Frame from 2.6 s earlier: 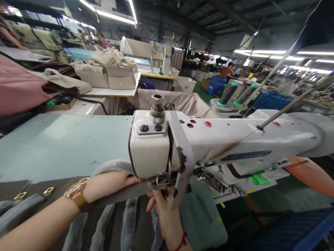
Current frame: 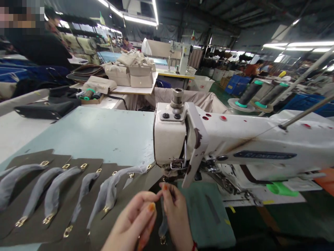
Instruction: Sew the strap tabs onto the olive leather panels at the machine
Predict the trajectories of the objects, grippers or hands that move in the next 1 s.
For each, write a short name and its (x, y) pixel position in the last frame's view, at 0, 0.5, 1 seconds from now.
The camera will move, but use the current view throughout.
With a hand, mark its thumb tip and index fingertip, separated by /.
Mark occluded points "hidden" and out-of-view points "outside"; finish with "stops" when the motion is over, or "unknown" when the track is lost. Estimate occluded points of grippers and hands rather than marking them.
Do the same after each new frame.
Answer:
olive leather panel with wrapped handle: (128, 195) (129, 194) (134, 215)
right hand: (164, 185)/(159, 195) (152, 179)/(148, 190) (159, 185)/(157, 195)

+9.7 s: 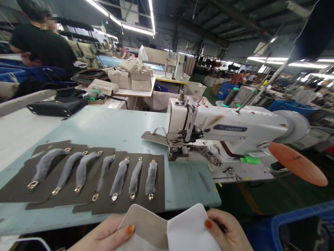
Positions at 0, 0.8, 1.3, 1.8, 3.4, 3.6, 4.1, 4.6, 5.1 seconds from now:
olive leather panel with wrapped handle: (167, 233) outside outside outside hidden hidden hidden hidden (156, 151)
right hand: (204, 218)/(204, 233) outside outside outside unknown

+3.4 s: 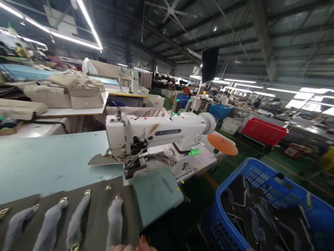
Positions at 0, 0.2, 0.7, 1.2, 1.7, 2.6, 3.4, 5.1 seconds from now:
olive leather panel with wrapped handle: hidden hidden hidden hidden (109, 171) (112, 172) (110, 172) (104, 189)

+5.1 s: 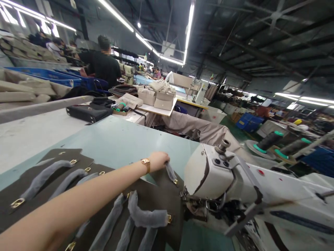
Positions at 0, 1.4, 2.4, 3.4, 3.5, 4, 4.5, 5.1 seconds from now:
olive leather panel with wrapped handle: (154, 215) (145, 212) (144, 211) (148, 205) (147, 205) (145, 203) (144, 201) (143, 196)

